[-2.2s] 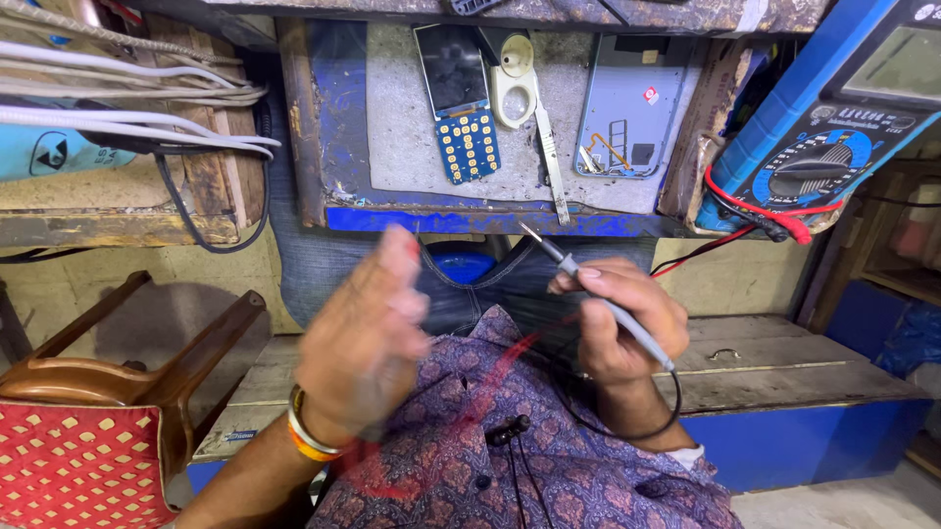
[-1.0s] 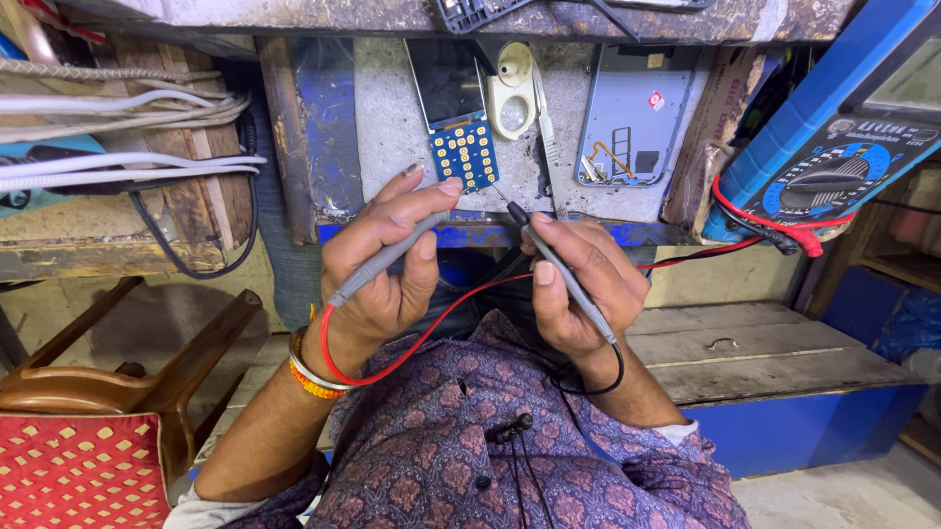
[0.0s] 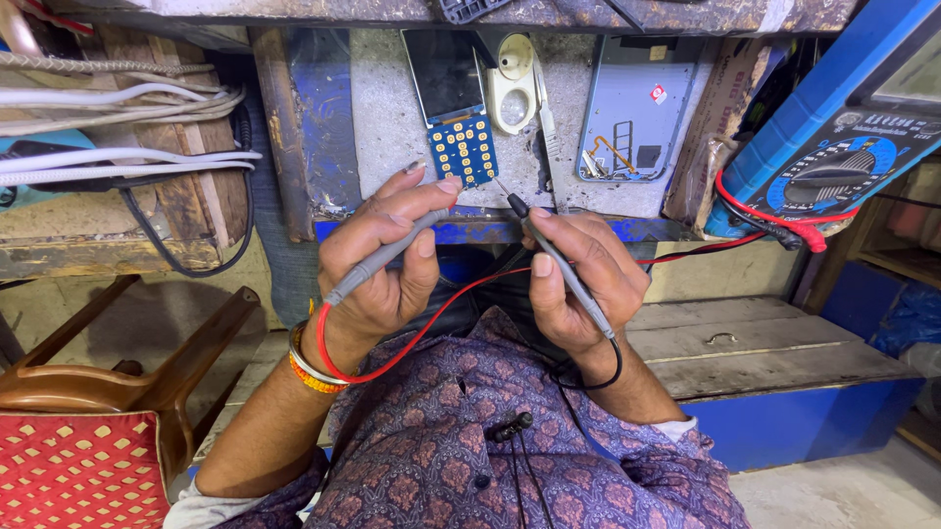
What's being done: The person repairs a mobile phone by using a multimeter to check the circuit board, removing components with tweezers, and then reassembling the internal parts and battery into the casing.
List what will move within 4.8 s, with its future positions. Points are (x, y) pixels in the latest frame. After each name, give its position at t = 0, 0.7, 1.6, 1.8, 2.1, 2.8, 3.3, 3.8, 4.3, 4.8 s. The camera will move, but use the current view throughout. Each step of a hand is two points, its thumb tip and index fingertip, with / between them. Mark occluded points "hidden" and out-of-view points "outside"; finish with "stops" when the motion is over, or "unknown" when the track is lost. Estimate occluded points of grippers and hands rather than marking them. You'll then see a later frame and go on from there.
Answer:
grey multimeter probe with black lead: (563, 267) (557, 260) (578, 270) (592, 273) (595, 253) (571, 253) stops
left hand: (433, 236)/(389, 223) (436, 234)/(395, 221) (434, 235)/(394, 220) (435, 236)/(392, 224) (438, 231)/(401, 221) (441, 232)/(399, 221) (442, 233)/(402, 221) (446, 233)/(407, 228) stops
right hand: (542, 248)/(545, 212) (538, 237)/(539, 203) (560, 258)/(569, 213) (560, 251)/(584, 230) (538, 217)/(572, 207) (524, 205)/(540, 201) stops

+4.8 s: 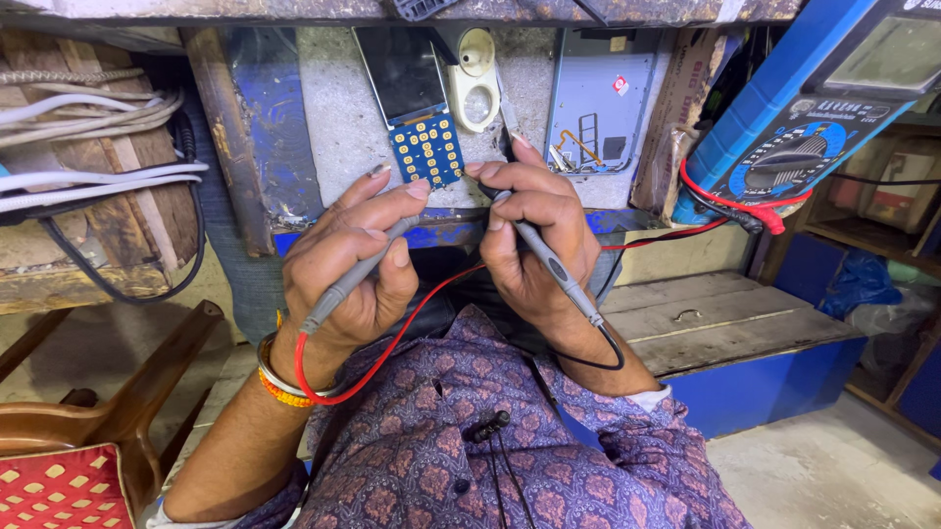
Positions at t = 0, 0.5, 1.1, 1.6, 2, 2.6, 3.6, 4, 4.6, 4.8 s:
grey multimeter probe with black lead: (541, 251) (540, 252) (539, 251) (539, 250) (540, 251) (543, 259) (525, 264) stops
right hand: (489, 209)/(507, 203) (490, 209)/(506, 203) (488, 208)/(504, 202) (488, 206)/(505, 204) (488, 208)/(505, 202) (489, 215)/(505, 209) (475, 217)/(490, 216) stops

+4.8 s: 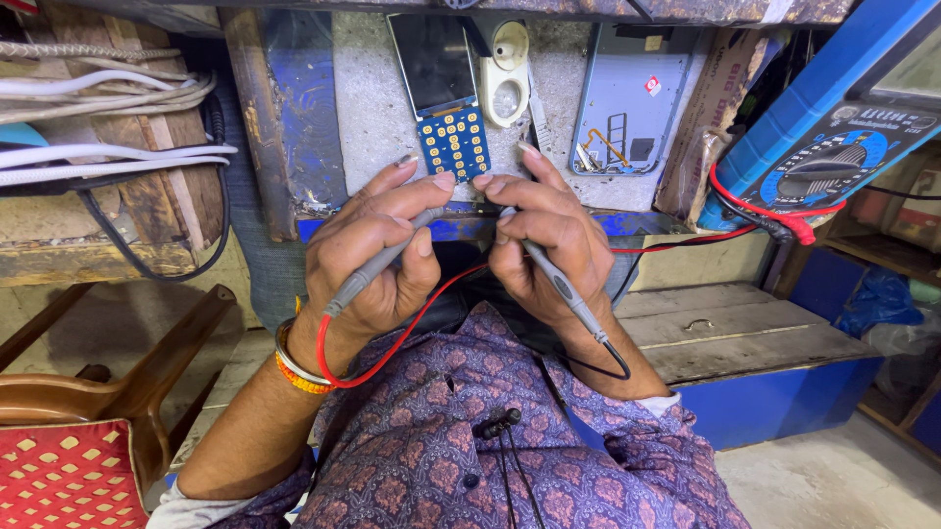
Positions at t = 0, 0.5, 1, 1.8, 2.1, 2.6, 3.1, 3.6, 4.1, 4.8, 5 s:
grey multimeter probe with red lead: (384, 257) (370, 245) (313, 159) (320, 90) (323, 92) (329, 98) (330, 101) (323, 100) (440, 331) hidden hidden
grey multimeter probe with black lead: (547, 267) (549, 268) (563, 257) (559, 258) (558, 258) (558, 256) (556, 258) (551, 257) (566, 316) (557, 199) hidden
slim metal tweezers: (537, 119) (537, 119) (537, 119) (537, 119) (537, 119) (537, 119) (537, 119) (537, 119) (537, 119) (537, 119) (512, 97)
left hand: (432, 230)/(395, 220) (416, 226)/(376, 216) (377, 124)/(322, 103) (382, 52)/(351, 45) (384, 54)/(347, 45) (383, 57)/(351, 49) (382, 61)/(349, 53) (382, 60)/(349, 53) (455, 313)/(449, 297) (457, 266)/(443, 245) (453, 284)/(449, 257)
right hand: (497, 215)/(513, 218) (490, 219)/(510, 221) (513, 208)/(533, 208) (508, 208)/(524, 206) (511, 204)/(526, 206) (513, 200)/(528, 201) (510, 201)/(525, 203) (509, 199)/(523, 201) (538, 302)/(536, 280) (530, 193)/(552, 186) (506, 143)/(546, 148)

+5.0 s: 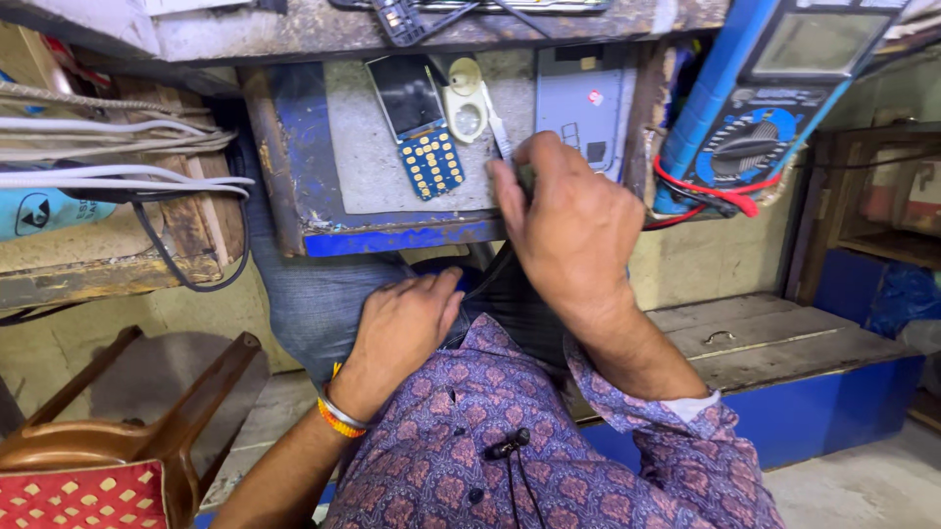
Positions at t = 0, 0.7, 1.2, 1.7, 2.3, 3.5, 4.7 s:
slim metal tweezers: (498, 129) (507, 239) (500, 249) (484, 231) (481, 227) (481, 231) (472, 232)
left hand: (460, 299)/(455, 275) (437, 228)/(423, 216) (444, 199)/(422, 177) (427, 193)/(417, 171) (423, 196)/(421, 181) (420, 199)/(422, 183) (431, 194)/(406, 187)
right hand: (493, 166)/(528, 167) (513, 263)/(513, 215) (507, 259)/(503, 213) (486, 244)/(478, 197) (482, 239)/(469, 191) (482, 245)/(469, 192) (478, 259)/(456, 197)

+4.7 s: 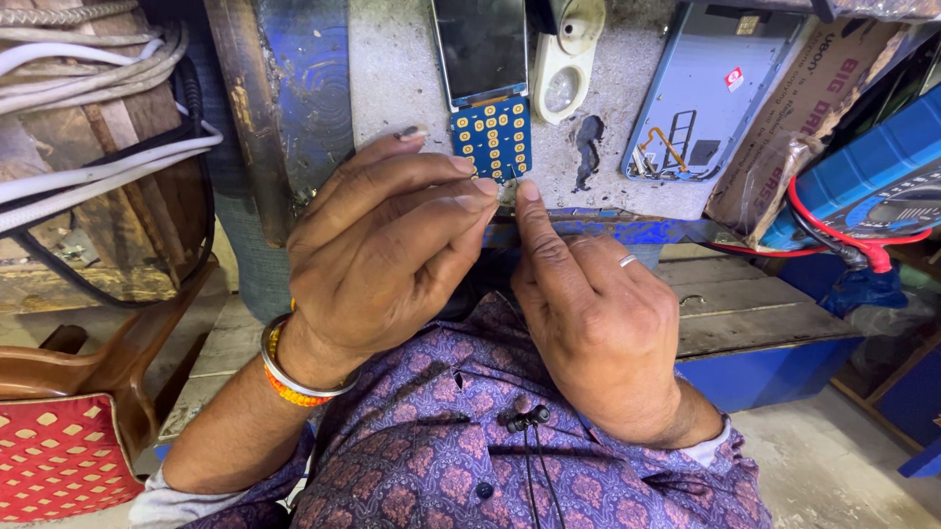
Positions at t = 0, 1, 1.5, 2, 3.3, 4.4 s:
slim metal tweezers: (519, 220) (516, 219) (522, 218) (582, 248) (561, 276) (287, 142)
left hand: (498, 199)/(473, 198) (488, 183)/(486, 178) (484, 187)/(469, 202) (412, 162)/(373, 161) (360, 186)/(268, 153) (312, 181)/(293, 161)
right hand: (529, 265)/(521, 191) (525, 267)/(518, 190) (531, 262)/(522, 189) (560, 269)/(604, 215) (549, 300)/(576, 255) (569, 448)/(580, 456)

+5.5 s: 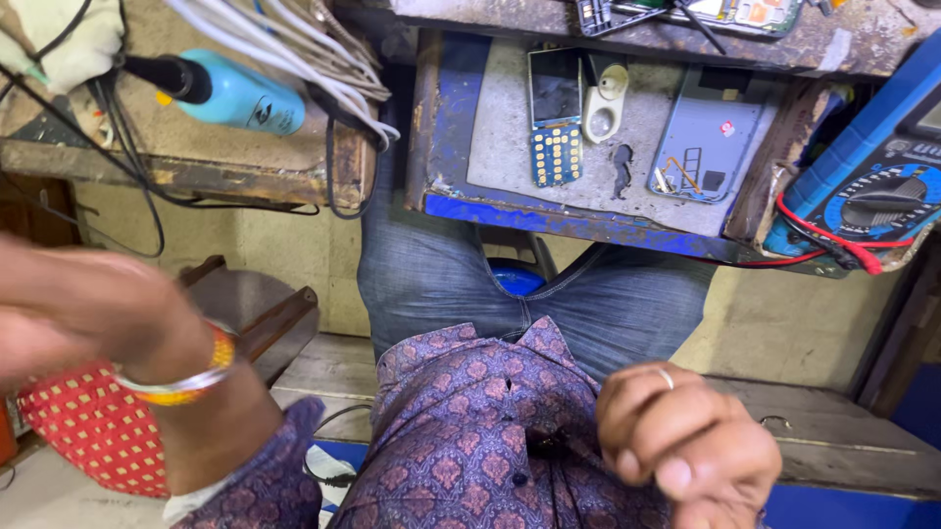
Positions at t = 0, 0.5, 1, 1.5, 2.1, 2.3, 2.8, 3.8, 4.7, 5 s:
phone circuit board with screen and blue keypad: (556, 121) (556, 121) (556, 121) (556, 121) (556, 121) (556, 121) (564, 118) (560, 113) (572, 109) (572, 109)
white folding magnifier loupe: (604, 104) (604, 104) (604, 104) (604, 104) (604, 104) (621, 98) (637, 129) stops
left hand: (116, 112)/(48, 94) (483, 21)/outside outside outside (511, 238)/(508, 226) (492, 240)/(514, 224) (554, 197)/(578, 118) (561, 190)/(577, 96) (523, 161)/(527, 137) (567, 123)/(526, 55)
right hand: (709, 522)/(679, 482) (622, 437)/(627, 384) (638, 423)/(637, 371) (642, 418)/(638, 368) (630, 156)/(648, 118) (606, 103)/(653, 69) (613, 196)/(628, 153) (521, 248)/(582, 178) (652, 275)/(637, 281) (622, 121)/(672, 87)

